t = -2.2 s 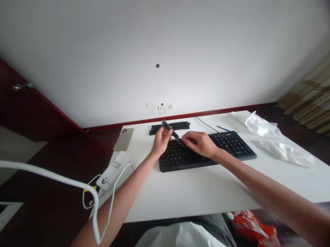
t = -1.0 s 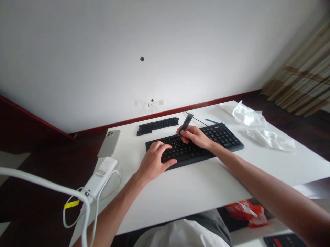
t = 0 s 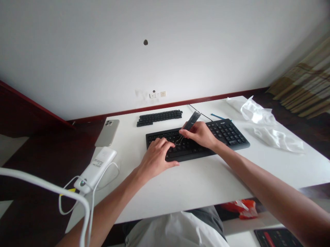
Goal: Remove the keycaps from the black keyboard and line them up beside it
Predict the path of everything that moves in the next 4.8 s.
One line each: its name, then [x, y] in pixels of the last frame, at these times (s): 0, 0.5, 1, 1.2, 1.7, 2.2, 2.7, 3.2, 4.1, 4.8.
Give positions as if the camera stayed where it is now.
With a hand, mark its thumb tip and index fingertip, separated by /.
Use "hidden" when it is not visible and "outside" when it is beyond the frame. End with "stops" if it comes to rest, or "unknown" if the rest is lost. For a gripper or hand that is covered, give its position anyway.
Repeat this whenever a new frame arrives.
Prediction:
black keycap puller: [190, 124] [186, 126] [185, 127] [184, 128] [180, 131] [181, 137] [175, 141] [183, 137] [188, 133] [191, 123]
left hand: [178, 164]/[175, 148] [178, 163]/[174, 150] [178, 163]/[174, 150] [178, 163]/[172, 148] [178, 163]/[172, 149] [178, 163]/[171, 153] [173, 149]/[171, 150] [174, 150]/[171, 152] stops
right hand: [180, 132]/[184, 134] [175, 132]/[184, 138] [174, 135]/[182, 140] [174, 136]/[180, 139] [172, 143]/[173, 143] [172, 149]/[172, 148] [170, 150]/[173, 149] [174, 149]/[173, 148] [179, 146]/[177, 144] [179, 132]/[179, 134]

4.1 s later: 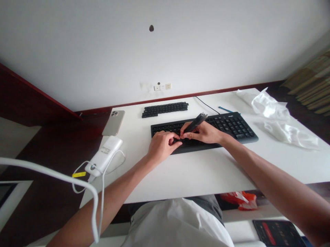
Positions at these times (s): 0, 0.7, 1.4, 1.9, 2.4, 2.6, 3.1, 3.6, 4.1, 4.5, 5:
black keycap puller: [194, 124] [197, 115] [195, 115] [197, 114] [197, 113] [198, 113] [200, 110] [201, 110] [199, 111] stops
black keycap: [176, 140] [176, 140] [177, 140] [176, 139] [176, 140] [177, 139] [161, 121] [161, 115] stops
left hand: [181, 143]/[179, 140] [180, 143]/[179, 140] [180, 142]/[179, 139] [178, 141]/[179, 138] [177, 141]/[179, 140] [177, 139]/[179, 139] [161, 122]/[161, 122] [161, 117]/[161, 117] [158, 117]/[161, 117] stops
right hand: [184, 137]/[182, 135] [185, 124]/[185, 126] [183, 124]/[184, 127] [184, 124]/[184, 126] [185, 124]/[184, 125] [185, 122]/[186, 123] [190, 118]/[189, 121] [189, 118]/[188, 121] [188, 118]/[188, 122] stops

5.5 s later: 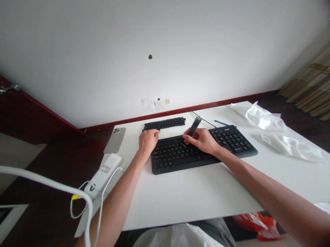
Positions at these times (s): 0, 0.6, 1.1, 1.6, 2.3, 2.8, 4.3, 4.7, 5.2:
left hand: [155, 133]/[160, 132] [154, 132]/[159, 130] [153, 130]/[155, 127] [158, 132]/[159, 131] [159, 132]/[159, 131] [158, 132]/[159, 130] [165, 132]/[166, 133] [166, 141]/[169, 143] [182, 158]/[179, 151]

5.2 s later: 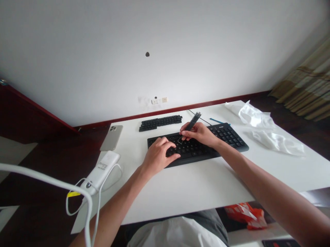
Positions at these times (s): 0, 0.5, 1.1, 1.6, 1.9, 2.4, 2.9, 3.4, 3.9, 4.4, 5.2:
black keycap puller: [191, 124] [190, 128] [187, 130] [187, 131] [185, 132] [185, 134] [186, 139] [191, 135] [188, 129] [190, 126] [190, 125]
left hand: [178, 154]/[176, 148] [182, 165]/[179, 152] [182, 165]/[180, 152] [182, 165]/[182, 157] [182, 165]/[181, 155] [182, 165]/[181, 154] [182, 167]/[181, 153] [181, 168]/[180, 152] [181, 159]/[180, 148] [180, 154]/[179, 149] [179, 153]/[178, 147]
right hand: [182, 133]/[181, 132] [182, 138]/[181, 136] [180, 142]/[179, 140] [178, 144]/[178, 141] [177, 147]/[178, 145] [177, 147]/[178, 147] [178, 152]/[177, 151] [184, 149]/[181, 147] [179, 140]/[178, 140] [179, 134]/[180, 135] [179, 134]/[180, 135]

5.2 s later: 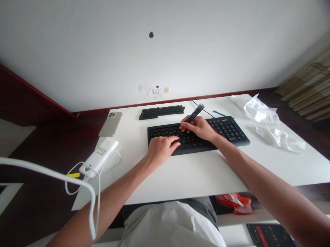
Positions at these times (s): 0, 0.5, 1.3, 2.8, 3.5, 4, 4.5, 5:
black keycap puller: [193, 115] [194, 115] [196, 113] [197, 113] [201, 109] stops
black keycap: [177, 141] [176, 139] [161, 117] [158, 115] stops
left hand: [179, 143]/[178, 138] [175, 138]/[175, 138] [161, 119]/[161, 119] [158, 118]/[158, 113] [165, 120]/[166, 121] [174, 126]/[169, 131] stops
right hand: [181, 124]/[181, 126] [182, 122]/[182, 125] [184, 120]/[184, 123] [184, 120]/[184, 123] [188, 114]/[189, 118] stops

